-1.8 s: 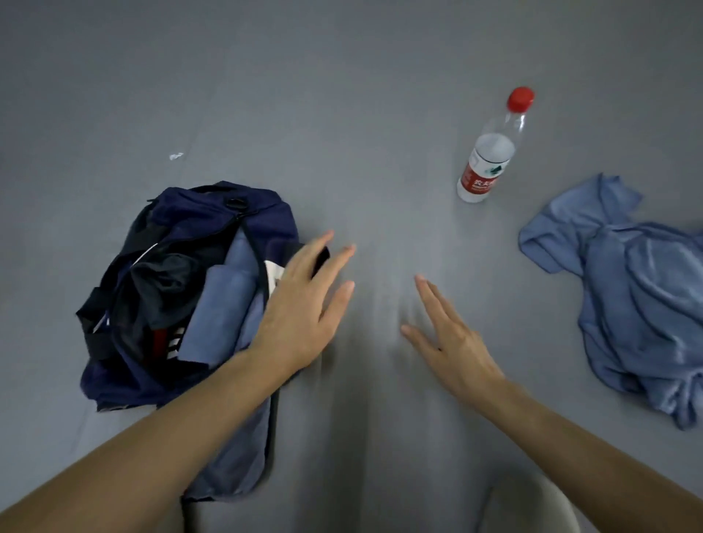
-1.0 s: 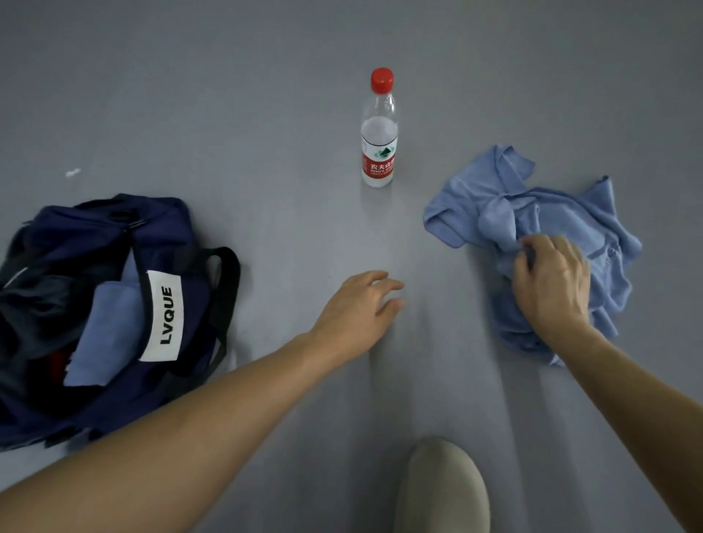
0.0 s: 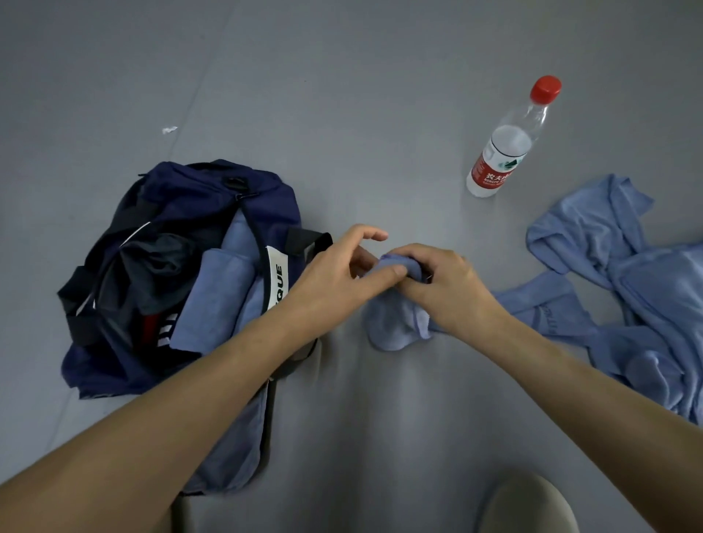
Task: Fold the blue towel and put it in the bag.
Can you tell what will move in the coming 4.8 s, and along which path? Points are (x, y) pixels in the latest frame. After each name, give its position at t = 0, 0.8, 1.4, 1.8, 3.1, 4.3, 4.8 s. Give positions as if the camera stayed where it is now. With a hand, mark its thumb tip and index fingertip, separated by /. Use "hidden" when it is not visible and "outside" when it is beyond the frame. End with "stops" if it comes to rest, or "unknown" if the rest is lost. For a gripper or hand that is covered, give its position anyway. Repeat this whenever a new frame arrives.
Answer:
blue towel: (409, 308) (426, 294) outside (593, 179) (410, 306) (396, 277) (390, 275)
left hand: (399, 268)/(390, 239) (366, 196)/(362, 198) outside (342, 240)/(336, 245) (368, 250)/(370, 216) (345, 183)/(347, 157) (342, 171)/(341, 170)
right hand: (401, 279)/(381, 260) (434, 290)/(444, 297) outside (660, 247)/(618, 233) (429, 257)/(432, 237) (436, 174)/(433, 166) (425, 168)/(426, 161)

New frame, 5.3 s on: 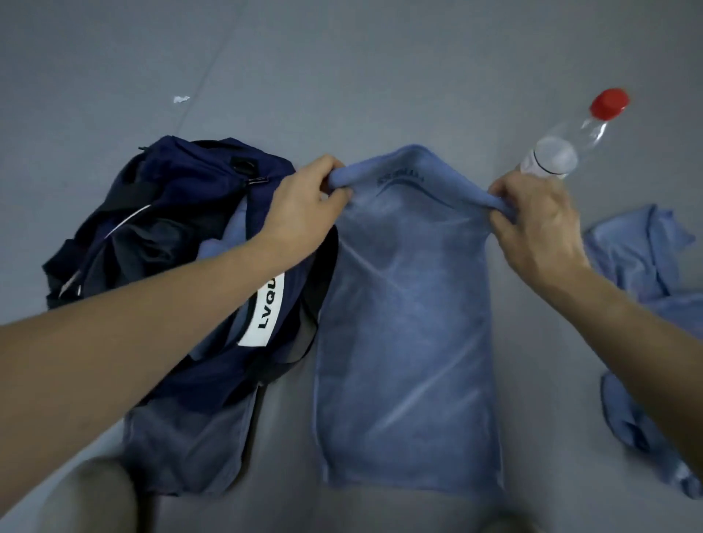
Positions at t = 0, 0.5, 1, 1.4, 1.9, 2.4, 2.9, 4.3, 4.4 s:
blue towel: (406, 324) (412, 404) (407, 412) (417, 367) (421, 323) (417, 363) (420, 360) (417, 344) (407, 343)
left hand: (341, 188)/(341, 187) (315, 465)/(326, 460) (387, 350)/(381, 310) (384, 292)/(387, 259) (357, 232)/(359, 231) (362, 398)/(359, 368) (405, 341)/(393, 292) (404, 333)/(388, 290) (402, 322)/(401, 276)
right hand: (505, 210)/(498, 205) (508, 515)/(504, 499) (432, 369)/(439, 337) (459, 311)/(463, 281) (530, 264)/(521, 262) (477, 424)/(470, 403) (451, 386)/(454, 346) (455, 400)/(437, 371) (429, 411)/(419, 369)

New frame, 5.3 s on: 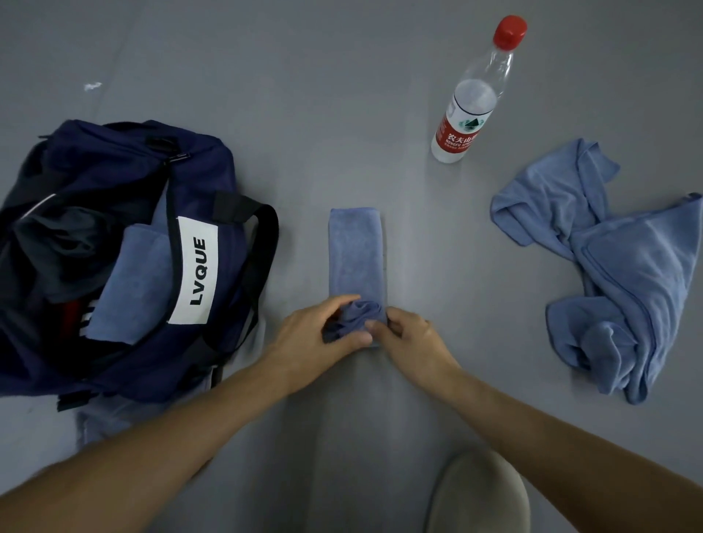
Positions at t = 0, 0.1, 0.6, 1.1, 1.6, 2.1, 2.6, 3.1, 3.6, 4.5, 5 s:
blue towel: (357, 275) (356, 274) (360, 264) (357, 268) (356, 271) (357, 269) (288, 233) (94, 222) (214, 235) (220, 255) (193, 252)
left hand: (368, 329)/(362, 304) (360, 324)/(358, 292) (353, 299)/(358, 283) (353, 312)/(353, 289) (345, 275)/(334, 264) (352, 296)/(352, 259) (284, 239)/(274, 219) (79, 220)/(46, 185) (216, 238)/(185, 208) (213, 269)/(209, 226) (386, 257)/(379, 200)
right hand: (368, 323)/(382, 340) (369, 308)/(381, 328) (378, 339)/(377, 285) (376, 314)/(370, 280) (365, 290)/(369, 259) (367, 295)/(368, 253) (286, 250)/(298, 246) (180, 290)/(157, 217) (224, 285)/(216, 204) (184, 299)/(208, 220) (452, 232)/(489, 194)

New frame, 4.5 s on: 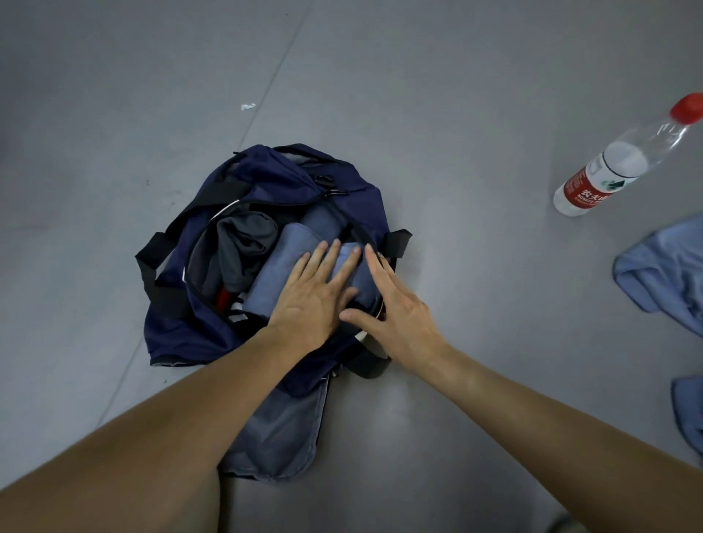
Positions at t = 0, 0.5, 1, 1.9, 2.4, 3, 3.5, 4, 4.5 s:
blue towel: (356, 271) (337, 266) stops
blue towel: (662, 273) (662, 273) (661, 262) (492, 208) (478, 291) (451, 368) (471, 350) (468, 367) (484, 242)
left hand: (353, 284)/(352, 243) (551, 305)/(544, 249) (614, 344)/(605, 299) (571, 333)/(519, 171) unknown
right hand: (338, 309)/(367, 241) (600, 289)/(637, 255) (669, 309)/outside outside unknown

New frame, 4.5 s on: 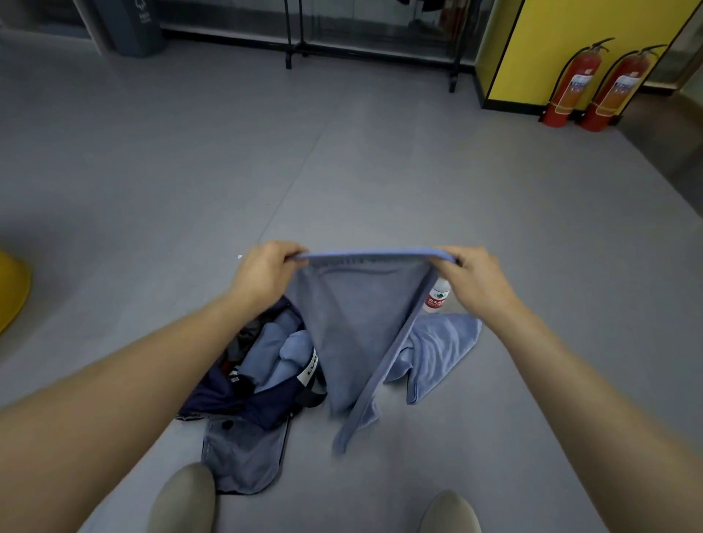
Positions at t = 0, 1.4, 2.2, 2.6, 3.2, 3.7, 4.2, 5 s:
blue towel: (360, 324) (379, 367) (384, 367) (385, 365) (385, 364) (384, 360) (386, 349) (388, 347)
blue towel: (436, 349) (436, 349) (470, 349) (480, 357) (515, 354) stops
left hand: (299, 259)/(307, 262) (359, 452)/(355, 445) (378, 420)/(372, 381) (384, 417)/(375, 377) (369, 421)/(364, 386) (351, 451)/(359, 419) (346, 411)/(348, 408) (347, 366)/(348, 369)
right hand: (436, 259)/(424, 270) (431, 383)/(427, 357) (486, 396)/(490, 372) (453, 390)/(450, 362) (478, 395)/(475, 374) (395, 473)/(401, 425) (423, 431)/(416, 427) (428, 386)/(430, 395)

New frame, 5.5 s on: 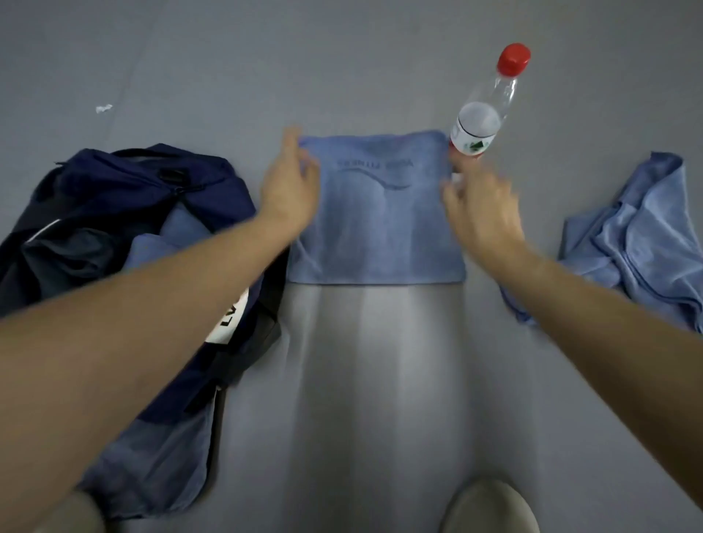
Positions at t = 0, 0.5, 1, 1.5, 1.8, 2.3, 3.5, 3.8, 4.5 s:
blue towel: (376, 209) (372, 212) (371, 246) (374, 290) (374, 287) (388, 295) (374, 280) (371, 281) (371, 270)
left hand: (312, 162)/(298, 133) (302, 272)/(296, 247) (293, 311)/(296, 295) (311, 377)/(324, 331) (299, 357)/(301, 343) (312, 255)/(317, 256) (364, 339)/(367, 303) (363, 383)/(359, 345) (360, 303)/(346, 301)
right hand: (447, 183)/(449, 158) (446, 284)/(444, 257) (465, 338)/(447, 307) (452, 378)/(441, 349) (457, 372)/(447, 350) (494, 298)/(501, 314) (406, 372)/(393, 349) (395, 351)/(397, 351) (403, 318)/(393, 295)

